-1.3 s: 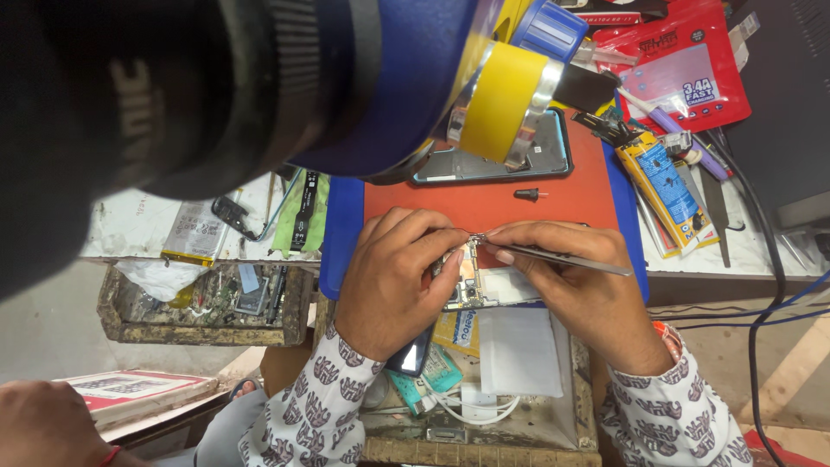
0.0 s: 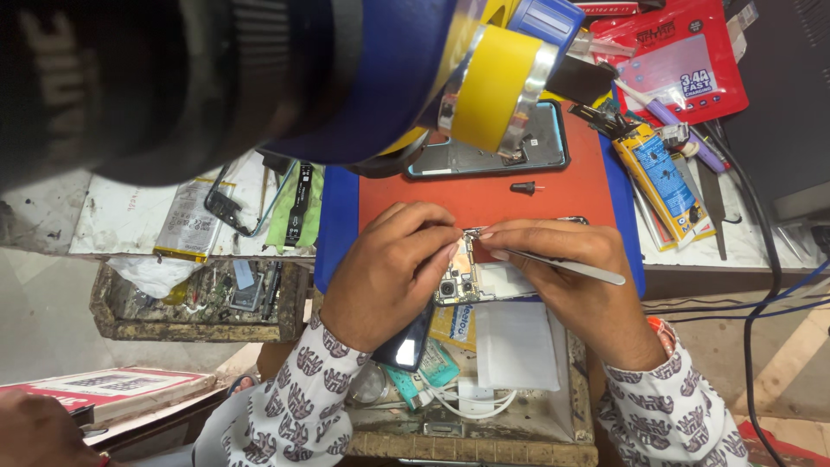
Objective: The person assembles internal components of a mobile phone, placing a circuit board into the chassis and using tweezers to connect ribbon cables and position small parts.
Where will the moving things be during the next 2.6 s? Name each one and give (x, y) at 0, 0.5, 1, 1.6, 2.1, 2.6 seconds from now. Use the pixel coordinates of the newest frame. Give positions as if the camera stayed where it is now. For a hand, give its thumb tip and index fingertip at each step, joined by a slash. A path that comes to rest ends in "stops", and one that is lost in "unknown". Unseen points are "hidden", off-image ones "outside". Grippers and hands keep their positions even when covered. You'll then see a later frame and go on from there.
metal tweezers: (555, 262) (552, 285) (567, 285) (560, 282) (558, 279) (552, 291)
left hand: (454, 249)/(456, 234) (450, 279)/(456, 242) (456, 288)/(456, 245) (457, 295)/(454, 241) (455, 294)/(455, 240) (451, 290)/(451, 242)
right hand: (507, 256)/(488, 237) (519, 273)/(486, 248) (528, 265)/(499, 242) (509, 268)/(496, 247) (509, 267)/(495, 245) (508, 275)/(483, 251)

